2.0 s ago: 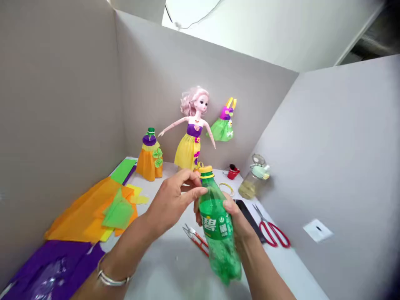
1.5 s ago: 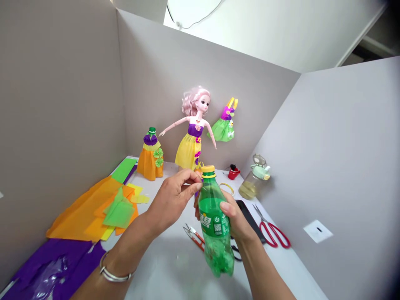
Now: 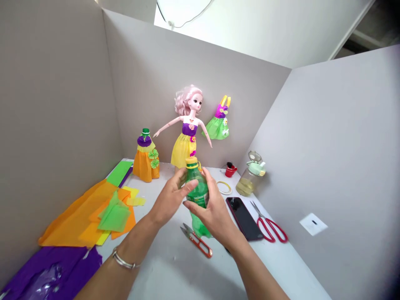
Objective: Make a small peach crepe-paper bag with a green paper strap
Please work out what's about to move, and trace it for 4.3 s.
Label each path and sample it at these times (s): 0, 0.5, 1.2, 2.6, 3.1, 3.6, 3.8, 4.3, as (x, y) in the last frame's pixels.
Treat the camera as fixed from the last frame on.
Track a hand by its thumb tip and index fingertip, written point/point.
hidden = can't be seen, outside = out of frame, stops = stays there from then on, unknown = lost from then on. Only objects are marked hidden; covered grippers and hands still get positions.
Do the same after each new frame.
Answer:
green plastic bottle with yellow cap: (197, 197) (174, 183) (169, 207) (162, 198) stops
left hand: (198, 179)/(198, 168) (174, 161)/(176, 156) (172, 188)/(166, 177) (180, 275)/(183, 263) unknown
right hand: (187, 199)/(204, 167) (174, 197)/(173, 185) (181, 196)/(179, 198) (202, 230)/(200, 226) (213, 218)/(210, 222) (209, 223)/(208, 228) (211, 220)/(209, 223) (211, 227)/(208, 230)

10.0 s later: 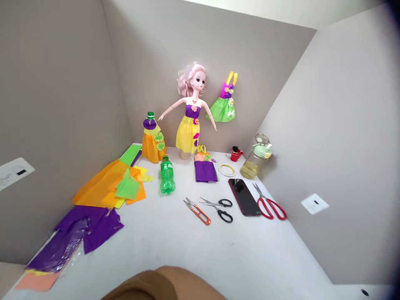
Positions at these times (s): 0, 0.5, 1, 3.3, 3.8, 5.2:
green crepe-paper strip with ragged end: (127, 186) (127, 186) (127, 186) (185, 221) (186, 216) (188, 238)

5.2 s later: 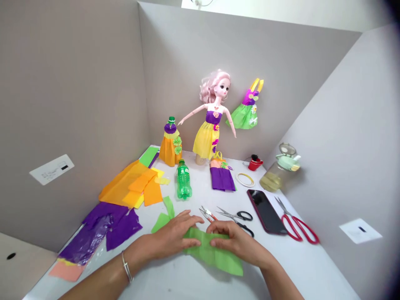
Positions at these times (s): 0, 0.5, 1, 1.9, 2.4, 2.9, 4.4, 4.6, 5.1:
green crepe-paper strip with ragged end: (203, 248) (196, 238) (193, 235) (195, 236) (198, 226) (204, 225) (193, 223) stops
large orange crepe-paper sheet: (123, 185) (123, 185) (123, 185) (123, 185) (123, 185) (123, 185) (124, 181) (127, 179) (201, 227)
orange-handled thread snips: (209, 216) (209, 216) (214, 209) (222, 206) stops
left hand: (198, 244)/(204, 226) (181, 228)/(182, 224) (180, 228)/(181, 225) (183, 222)/(183, 218) (177, 209)/(177, 208) (203, 258)/(206, 213) (140, 180)/(139, 179) (138, 174)/(140, 174) (196, 257)/(206, 257)
right hand: (211, 243)/(208, 241) (216, 235)/(219, 239) (219, 214)/(215, 213) (214, 237)/(209, 232) (223, 227)/(224, 230) (224, 216)/(222, 214) (225, 218)/(219, 225) (222, 220)/(217, 227) (219, 206)/(208, 207)

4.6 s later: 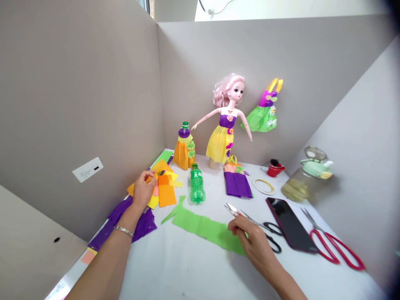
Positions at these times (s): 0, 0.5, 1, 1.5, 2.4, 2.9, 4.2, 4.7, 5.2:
green crepe-paper strip with ragged end: (206, 228) (206, 228) (206, 228) (206, 228) (208, 228) (200, 227) (200, 225) (201, 211) (146, 168)
large orange crepe-paper sheet: (145, 180) (215, 233) (211, 254) (208, 269) (219, 275) (219, 271) (220, 278) (206, 257) (159, 185)
small peach crepe-paper piece: hidden (153, 187) (153, 187) (153, 187) (153, 187) (153, 187) (223, 229) (237, 216) (232, 227)
left hand: (154, 177)/(156, 176) (211, 264)/(221, 265) (207, 226)/(205, 202) (198, 244)/(194, 240) (195, 224)/(201, 213) (188, 205)/(186, 206) (213, 241)/(210, 219) (193, 228)/(200, 204) (148, 177)/(142, 161)
right hand: (238, 228)/(232, 235) (235, 213)/(222, 213) (226, 236)/(220, 227) (227, 234)/(225, 228) (241, 249)/(237, 246) (238, 240)/(236, 243) (232, 226)/(227, 221) (245, 214)/(240, 209) (240, 222)/(238, 221)

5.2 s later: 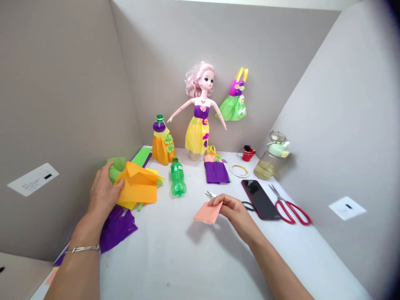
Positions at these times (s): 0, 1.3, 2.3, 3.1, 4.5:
green crepe-paper strip with ragged end: (117, 168) (107, 193) stops
small peach crepe-paper piece: (208, 212) (194, 219) (197, 219) (199, 222) (194, 217)
left hand: (122, 178)/(112, 162) (192, 217)/(190, 216) (194, 215)/(194, 221) (195, 222)/(191, 223) (189, 216)/(190, 216)
right hand: (216, 206)/(214, 206) (207, 209)/(205, 202) (200, 218)/(202, 221) (198, 219)/(206, 223) (208, 209)/(210, 215)

